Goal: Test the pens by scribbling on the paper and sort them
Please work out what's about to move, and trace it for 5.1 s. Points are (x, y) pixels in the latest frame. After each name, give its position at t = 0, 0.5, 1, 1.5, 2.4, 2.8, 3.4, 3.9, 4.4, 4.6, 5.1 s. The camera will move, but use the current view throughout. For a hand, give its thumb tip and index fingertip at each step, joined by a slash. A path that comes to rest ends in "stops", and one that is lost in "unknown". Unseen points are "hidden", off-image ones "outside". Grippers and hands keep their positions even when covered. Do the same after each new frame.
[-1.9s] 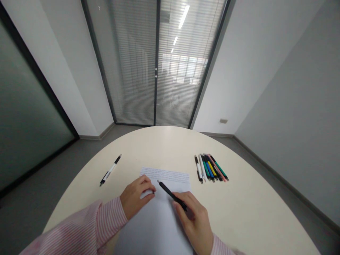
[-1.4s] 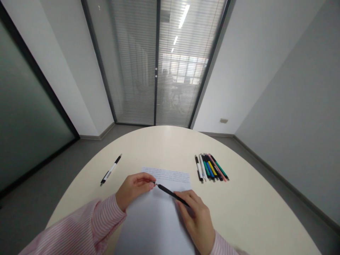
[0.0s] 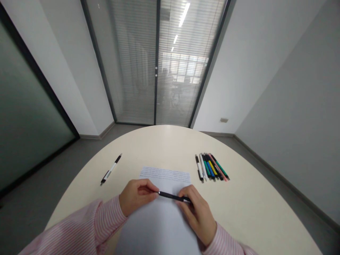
black pen: (176, 198) (175, 199) (175, 198) (190, 193) (160, 172) (162, 173) (158, 172) (159, 171) (159, 171) (166, 170) (183, 178)
left hand: (159, 197)/(157, 193) (159, 196)/(157, 192) (158, 194)/(157, 191) (163, 216)/(167, 196) outside/(179, 228) (170, 238)/(178, 227) (170, 237)/(178, 227) (170, 236)/(179, 228) (172, 252)/(180, 229) (170, 254)/(181, 229) outside/(181, 233)
right hand: (179, 200)/(177, 200) (180, 198)/(178, 206) (178, 202)/(179, 199) (199, 184)/(197, 187) (167, 153)/(149, 167) (148, 170)/(149, 171) (146, 172)/(152, 179) (148, 172)/(153, 178) (149, 173)/(154, 178) (150, 167)/(154, 174) (180, 164)/(174, 162)

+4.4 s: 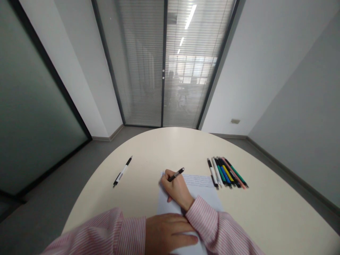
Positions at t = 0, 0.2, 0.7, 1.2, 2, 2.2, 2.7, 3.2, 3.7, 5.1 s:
black pen: (173, 177) (181, 176) (205, 189) (203, 194) (245, 171) (244, 176) (244, 176) (248, 175) stops
white pen with black grip: (123, 171) (123, 171) (123, 171) (123, 171) (123, 171) (123, 171) (123, 171) (123, 171) (125, 170) (187, 202)
silver pen tip cone: (132, 157) (132, 157) (132, 157) (132, 157) (132, 157) (132, 157) (132, 157) (132, 157) (132, 157) (169, 195)
left hand: outside/(199, 244) outside/(200, 245) outside/(201, 249) outside/(201, 248) outside/(200, 248) outside/(200, 248) outside/(200, 249) outside (130, 163)/(129, 154) (173, 202)/(172, 195)
right hand: (162, 179)/(167, 184) (163, 172)/(167, 179) (198, 171)/(190, 168) (212, 165)/(202, 182) (253, 179)/(254, 179) (248, 179)/(247, 179) (248, 179)/(246, 180) (188, 224)/(190, 235) (187, 225)/(190, 233) (199, 202)/(197, 199)

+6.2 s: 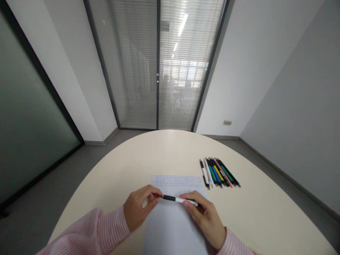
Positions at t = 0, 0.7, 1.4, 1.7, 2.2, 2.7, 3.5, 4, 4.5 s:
white pen with black grip: (180, 200) (178, 203) (179, 201) (180, 201) (181, 200) (182, 199) (182, 199) (180, 203) (181, 216)
silver pen tip cone: (161, 196) (159, 199) (160, 196) (161, 195) (159, 192) (157, 190) hidden hidden hidden
left hand: (159, 198)/(161, 194) (156, 194)/(157, 202) (159, 195)/(161, 193) (157, 194)/(159, 197) (158, 192)/(158, 192) (156, 188)/(157, 189) (154, 195)/(159, 193) (159, 196)/(162, 198) (161, 206)/(165, 205)
right hand: (184, 201)/(180, 199) (184, 207)/(176, 201) (186, 205)/(177, 199) (186, 205)/(177, 199) (188, 205)/(179, 198) (188, 204)/(179, 197) (188, 203)/(181, 197) (186, 208)/(179, 203) (180, 217)/(169, 201)

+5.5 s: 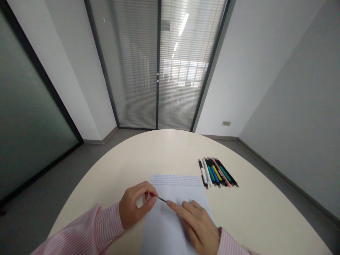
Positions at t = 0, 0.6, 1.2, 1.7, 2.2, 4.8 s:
white pen with black grip: (183, 212) (185, 205) (184, 213) (192, 199) (187, 200) hidden
thin ink refill: (167, 203) (173, 193) (168, 203) (167, 204) stops
left hand: (153, 196)/(156, 198) (158, 200)/(156, 205) (158, 197)/(158, 199) (162, 224)/(167, 220) (166, 223)/(170, 219) outside
right hand: (185, 218)/(169, 203) (186, 209)/(173, 194) (185, 220)/(170, 203) (190, 199)/(187, 190) (187, 200)/(181, 194) unknown

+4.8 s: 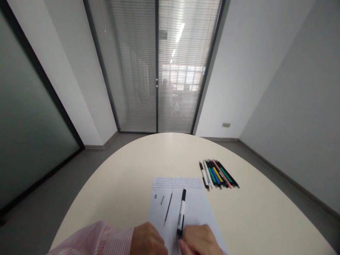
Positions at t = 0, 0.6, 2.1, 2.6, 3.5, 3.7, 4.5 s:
thin ink refill: (168, 208) (168, 208) (156, 185) (155, 184) hidden hidden hidden
left hand: outside (174, 240)/(162, 242) (143, 180)/(145, 181) (143, 179)/(144, 181) (160, 200)/(160, 198) (161, 201)/(161, 200) (162, 202)/(161, 204)

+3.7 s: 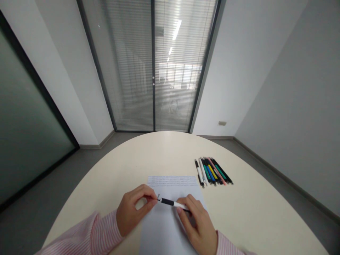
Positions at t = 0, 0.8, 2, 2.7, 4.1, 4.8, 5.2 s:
silver pen tip cone: hidden hidden hidden (154, 192) (158, 201) stops
left hand: (155, 200)/(156, 199) (157, 201)/(156, 202) (158, 201)/(157, 195) (155, 196)/(155, 192) (159, 205)/(159, 202) stops

